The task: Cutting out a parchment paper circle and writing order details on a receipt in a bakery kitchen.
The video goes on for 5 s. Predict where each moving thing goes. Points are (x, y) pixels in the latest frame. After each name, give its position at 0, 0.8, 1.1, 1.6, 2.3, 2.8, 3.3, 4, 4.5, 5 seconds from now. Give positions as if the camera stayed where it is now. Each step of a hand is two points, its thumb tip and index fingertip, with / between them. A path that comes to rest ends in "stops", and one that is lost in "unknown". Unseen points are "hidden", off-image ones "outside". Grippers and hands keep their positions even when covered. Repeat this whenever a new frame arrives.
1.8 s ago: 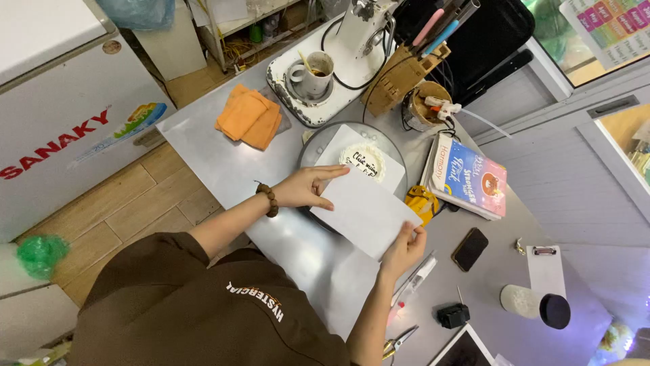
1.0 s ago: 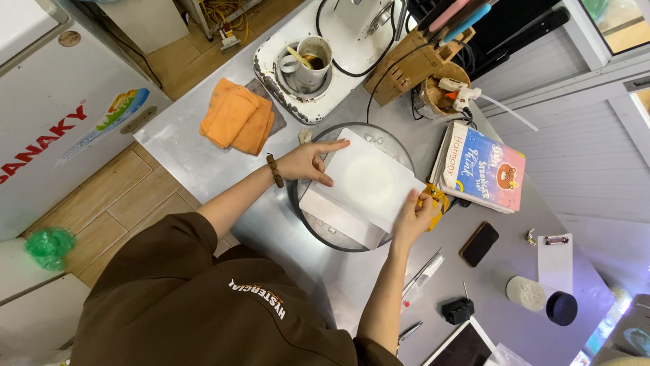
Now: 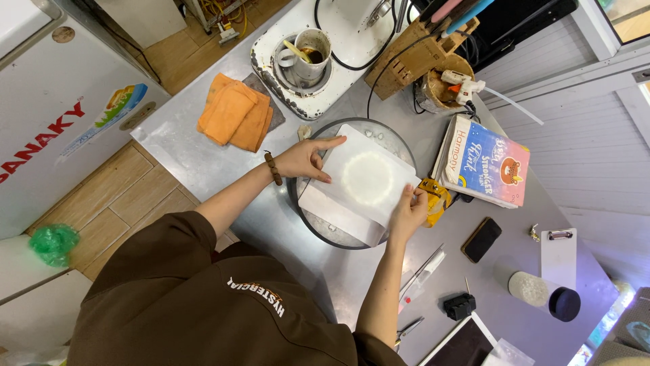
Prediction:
white parchment paper: (367, 178) (385, 200) (414, 268) (388, 283) (398, 308) (443, 330) (480, 339) (461, 324) (445, 323) (441, 319)
gold-handled scissors: (405, 331) (405, 331) (400, 328) (394, 323) (387, 318) (400, 336) (414, 352) (412, 347) (412, 344) (413, 350)
left hand: (327, 182)/(346, 138) (327, 203)/(348, 149) (352, 233)/(363, 218) (344, 249)/(401, 254) (376, 266)/(411, 274) (424, 288)/(458, 303) (454, 312)/(482, 316) (430, 302)/(458, 296) (411, 294)/(438, 292) (414, 284)/(438, 278)
right hand: (411, 185)/(405, 195) (444, 209)/(438, 215) (439, 314)/(448, 314) (391, 326)/(384, 334) (386, 330)/(400, 332) (392, 343)/(403, 336) outside/(418, 335) outside/(408, 341) outside/(400, 343) outside/(403, 350)

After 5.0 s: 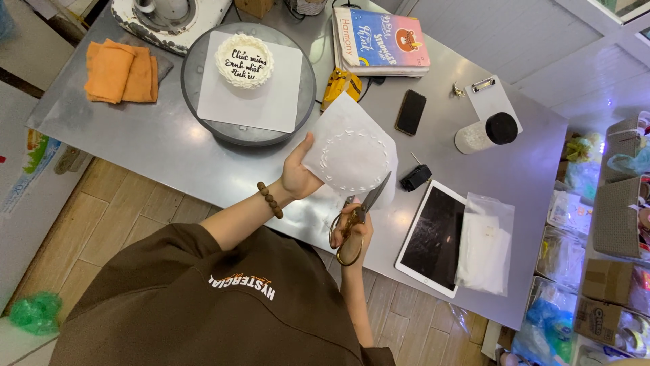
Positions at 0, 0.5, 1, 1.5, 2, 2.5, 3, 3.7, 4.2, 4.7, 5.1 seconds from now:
white parchment paper: (354, 161) (351, 170) (343, 169) (341, 185) (334, 183) (353, 171) (351, 180) (344, 186) (339, 189) (328, 192) (323, 199)
gold-handled scissors: (360, 213) (364, 214) (359, 219) (363, 221) (361, 224) (363, 223) (364, 222) (361, 225) (361, 225) (354, 227) (351, 226)
left hand: (309, 133)/(340, 129) (315, 138)/(345, 140) (312, 129)/(342, 132) (322, 142)/(346, 150) (319, 139)/(343, 151) (341, 179)/(341, 134) (344, 191)/(352, 135) (336, 192)/(354, 143) (333, 193)/(355, 150) (320, 196)/(350, 164) (314, 203)/(350, 170)
right hand: (368, 234)/(344, 212) (378, 241)/(348, 217) (369, 240)/(344, 218) (380, 249)/(346, 218) (372, 244)/(347, 226) (366, 237)/(351, 221) (377, 243)/(351, 217) (373, 247)/(346, 222) (371, 242)/(345, 225) (364, 244)/(339, 229) (362, 243)/(338, 230)

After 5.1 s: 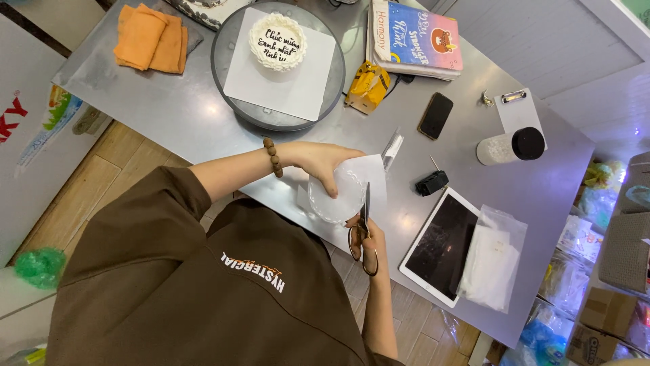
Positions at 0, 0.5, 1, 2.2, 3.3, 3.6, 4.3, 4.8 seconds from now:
white parchment paper: (338, 193) (365, 180) (367, 168) (365, 170) (364, 168) (365, 175) (356, 180) (349, 186)
left hand: (329, 197)/(369, 167) (316, 109)/(369, 132) (368, 174)/(361, 133) (366, 179)/(369, 135) (359, 178)/(366, 133) (355, 186)/(368, 141) (347, 186)/(366, 143) (341, 193)/(366, 150)
right hand: (374, 243)/(349, 226) (375, 239)/(351, 223) (371, 234)/(355, 205) (375, 231)/(357, 216) (373, 226)/(355, 219) (382, 240)/(354, 212) (381, 242)/(353, 217) (378, 235)/(353, 222)

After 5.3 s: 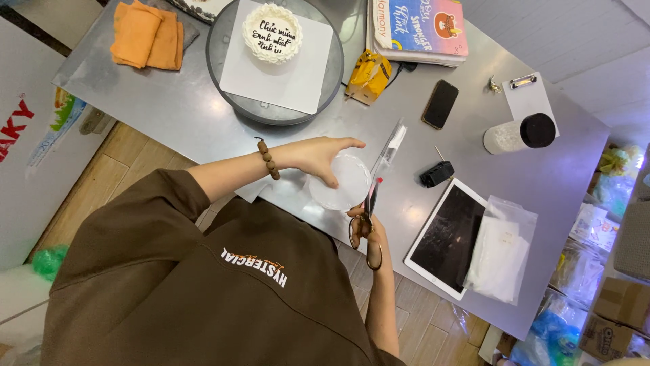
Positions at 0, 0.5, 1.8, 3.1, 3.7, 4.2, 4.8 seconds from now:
white parchment paper: (340, 182) (337, 185) (274, 133) (381, 324) (374, 333) (387, 306) (407, 286)
gold-handled scissors: (366, 220) (365, 219) (411, 175) stops
parchment paper offcut: hidden hidden (286, 181) (487, 242) stops
left hand: (331, 187)/(363, 142) (327, 189)/(360, 148) (277, 141)/(258, 100) (379, 324)/(420, 321) (373, 318)/(403, 358) (387, 294)/(421, 326) (399, 275)/(443, 295)
right hand: (383, 238)/(349, 215) (370, 227)/(351, 217) (310, 177)/(321, 173) outside outside outside outside

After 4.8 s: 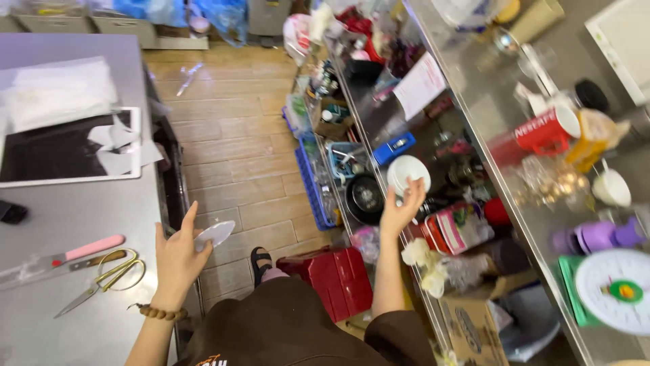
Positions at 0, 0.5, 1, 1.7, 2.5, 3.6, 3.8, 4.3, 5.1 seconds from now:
white parchment paper: (214, 235) (179, 245) (175, 221) (217, 198) (246, 220) (250, 227) (242, 231) (255, 227) (261, 229)
left hand: (212, 245)/(195, 204) (178, 254)/(147, 218) (175, 233)/(145, 195) (214, 210)/(198, 170) (244, 230)/(233, 190) (244, 238)/(232, 199) (238, 241)/(222, 203) (250, 235)/(240, 196) (257, 238)/(248, 200)
right hand: (389, 187)/(407, 177) (428, 101)/(427, 97) (468, 25)/outside (364, 179)/(360, 167) (426, 248)/(447, 239) (464, 189)/(472, 193) (475, 190)/(487, 191) (456, 208)/(463, 208) (472, 190)/(471, 195)

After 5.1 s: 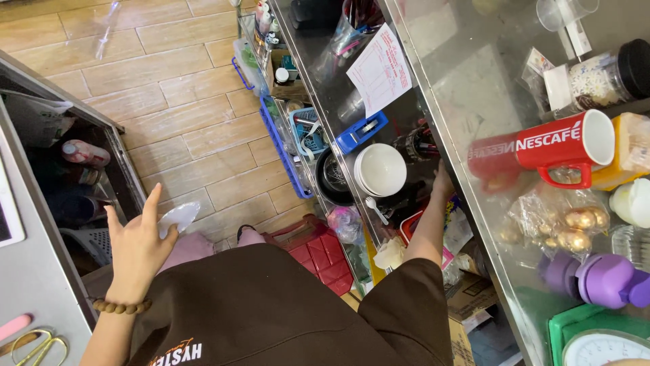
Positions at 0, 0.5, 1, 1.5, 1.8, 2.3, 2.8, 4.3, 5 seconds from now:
white parchment paper: (179, 219) (186, 217) (193, 217) (195, 214) (194, 217) (189, 216) (165, 220) outside outside
red and black markers: hidden hidden hidden hidden hidden (457, 173) (271, 247) outside outside
left hand: (175, 228)/(157, 186) (182, 224)/(165, 183) (189, 224)/(174, 183) (192, 223)/(176, 181) (192, 224)/(172, 185) (188, 225)/(165, 185) (162, 228)/(130, 190) outside outside
right hand: (442, 161)/(442, 165) (458, 149)/(465, 146) (454, 158)/(465, 163) (428, 143)/(441, 138) (414, 119)/(428, 117) (488, 162)/(475, 162) (274, 258)/(275, 258) (7, 251)/outside outside

